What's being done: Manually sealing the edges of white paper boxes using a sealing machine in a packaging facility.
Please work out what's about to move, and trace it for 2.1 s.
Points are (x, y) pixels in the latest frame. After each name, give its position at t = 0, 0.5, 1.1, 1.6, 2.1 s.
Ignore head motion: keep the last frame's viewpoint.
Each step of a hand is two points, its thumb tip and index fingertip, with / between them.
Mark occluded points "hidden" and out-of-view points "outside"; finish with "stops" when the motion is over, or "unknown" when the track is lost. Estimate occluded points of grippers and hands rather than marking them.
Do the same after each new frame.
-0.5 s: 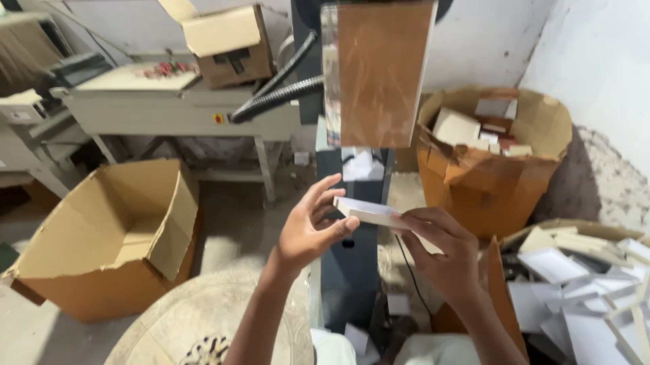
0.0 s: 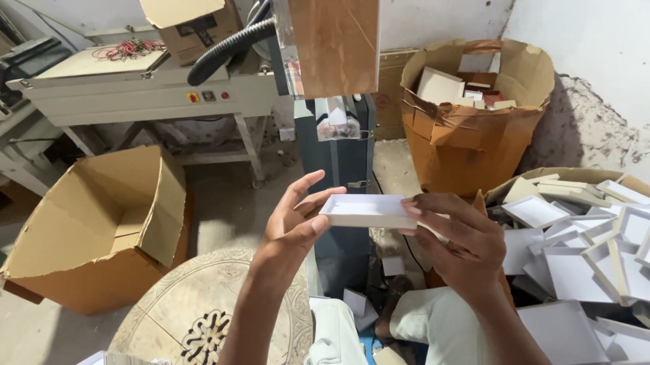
shallow white paper box: (367, 211) (381, 232) (389, 253) (415, 278) hidden
left hand: (320, 222)/(320, 174) (335, 242)/(328, 186) (346, 297)/(325, 194) (357, 327)/(333, 235) outside
right hand: (408, 228)/(412, 207) (418, 252)/(429, 247) (439, 314)/(459, 247) (444, 340)/(467, 231) outside/(479, 344)

